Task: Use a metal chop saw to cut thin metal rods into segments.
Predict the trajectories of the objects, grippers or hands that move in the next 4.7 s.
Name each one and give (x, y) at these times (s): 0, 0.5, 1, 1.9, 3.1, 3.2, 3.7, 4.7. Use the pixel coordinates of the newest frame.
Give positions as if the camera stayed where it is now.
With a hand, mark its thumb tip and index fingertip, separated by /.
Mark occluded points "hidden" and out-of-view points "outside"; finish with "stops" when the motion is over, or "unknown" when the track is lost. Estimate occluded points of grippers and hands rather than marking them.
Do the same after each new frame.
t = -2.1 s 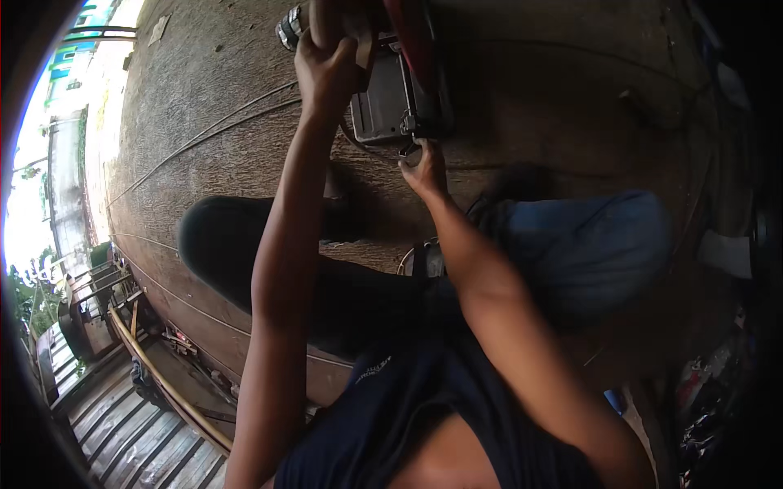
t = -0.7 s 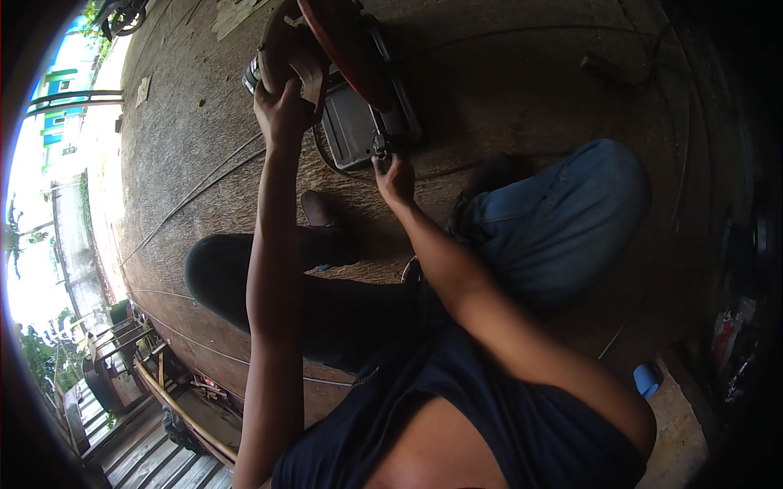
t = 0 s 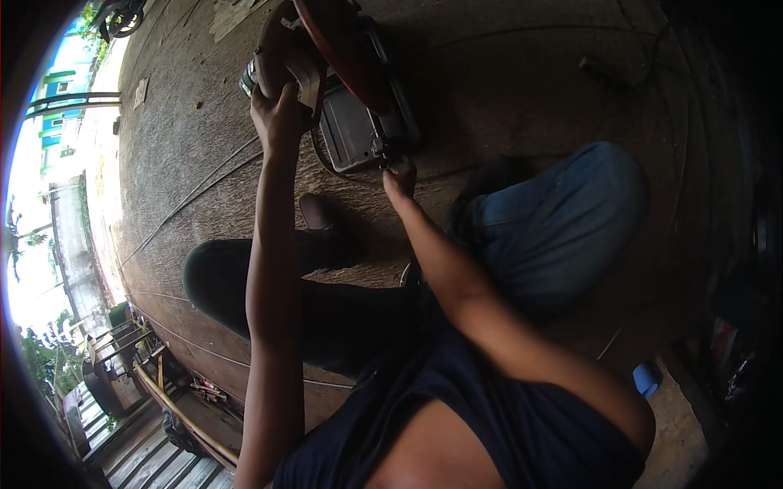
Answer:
metal chop saw with red guard: (334, 81) (346, 75) (350, 71) (344, 74) (348, 88) (347, 86) (349, 84) (346, 62)
left hand: (302, 77)/(290, 71) (305, 76)/(293, 71) (306, 75)/(295, 69) (306, 76)/(292, 70) (305, 73)/(294, 68) (306, 76)/(293, 70) (302, 74)/(292, 71) (325, 56)/(316, 52)
right hand: (393, 159)/(400, 152) (400, 163)/(416, 158) (395, 152)/(400, 154) (402, 142)/(403, 148) (425, 124)/(432, 131) (420, 124)/(435, 130) (413, 116)/(431, 127) (467, 49)/(478, 44)

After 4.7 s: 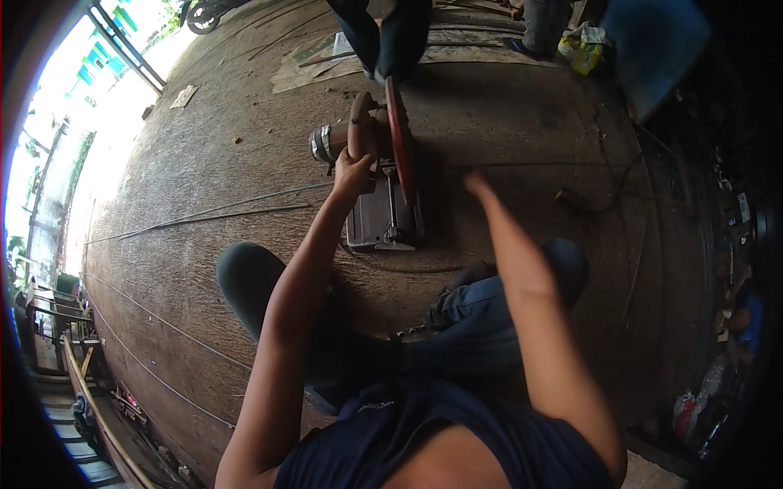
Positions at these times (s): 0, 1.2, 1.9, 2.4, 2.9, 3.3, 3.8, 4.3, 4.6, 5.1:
metal chop saw with red guard: (379, 165) (371, 166) (379, 159) (395, 160) (379, 160) (373, 158) (377, 155) stops
long thin metal rod: (458, 167) (458, 167) (458, 167) (458, 167) (458, 167) (458, 167) (445, 168) stops
left hand: (368, 156)/(360, 151) (362, 159)/(354, 156) (348, 94)/(348, 98) (364, 100)/(369, 88) (356, 103)/(367, 88) (356, 83)/(362, 82) (348, 83)/(356, 89) stops
right hand: (455, 174)/(463, 171) (396, 178)/(401, 162) (409, 148)/(405, 131) (423, 125)/(420, 119) (433, 120)/(428, 116) (433, 128)/(428, 128) (429, 138)/(425, 139) (425, 147)/(425, 155) (423, 148)/(424, 156) (424, 153)/(421, 160)

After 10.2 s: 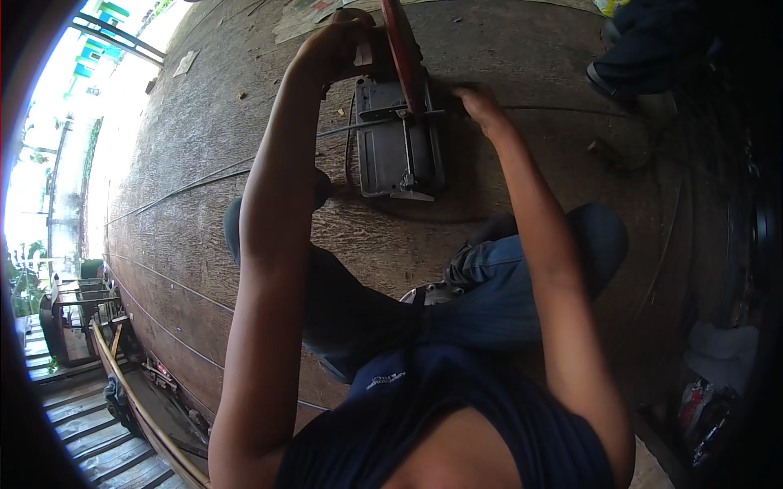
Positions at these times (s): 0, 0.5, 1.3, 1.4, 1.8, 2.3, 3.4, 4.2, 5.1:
metal chop saw with red guard: (391, 93) (392, 96) (415, 100) (421, 103) (416, 101) (414, 101) (396, 99) (391, 100) (389, 102)
left hand: (361, 23)/(364, 29) (383, 51)/(385, 28) (361, 41)/(369, 41) (358, 47)/(365, 48) (351, 54)/(360, 58) (356, 70)/(356, 72) (367, 95)/(339, 85) (370, 98)/(336, 89) (370, 100)/(342, 89)
right hand: (451, 88)/(448, 92) (431, 60)/(432, 58) (396, 33)/(419, 25) (397, 40)/(420, 31) (375, 51)/(404, 35) (374, 65)/(407, 49) (385, 80)/(408, 71) (396, 81)/(410, 72) (404, 84)/(414, 70)

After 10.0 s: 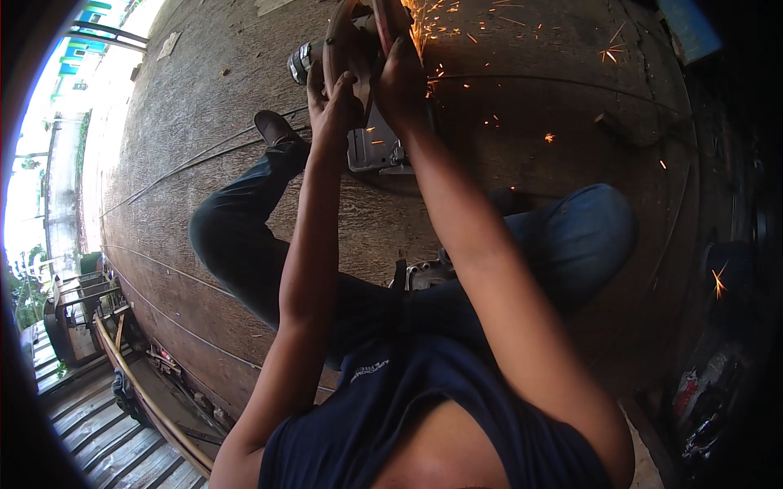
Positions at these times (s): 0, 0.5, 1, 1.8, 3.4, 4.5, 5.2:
metal chop saw with red guard: (368, 76) (368, 77) (369, 77) (369, 77) (387, 61) hidden hidden
long thin metal rod: (478, 76) (478, 76) (478, 76) (478, 76) (507, 83) (510, 69) (502, 72)
left hand: (351, 76)/(316, 71) (350, 79)/(309, 71) (351, 79)/(312, 72) (352, 81)/(317, 72) (318, 22)/(317, 18) unknown
right hand: (389, 53)/(398, 46) (387, 54)/(398, 49) (386, 53)/(398, 49) (385, 54)/(398, 49) (495, 77)/(495, 74) (501, 65)/(505, 65) (494, 72)/(500, 70)

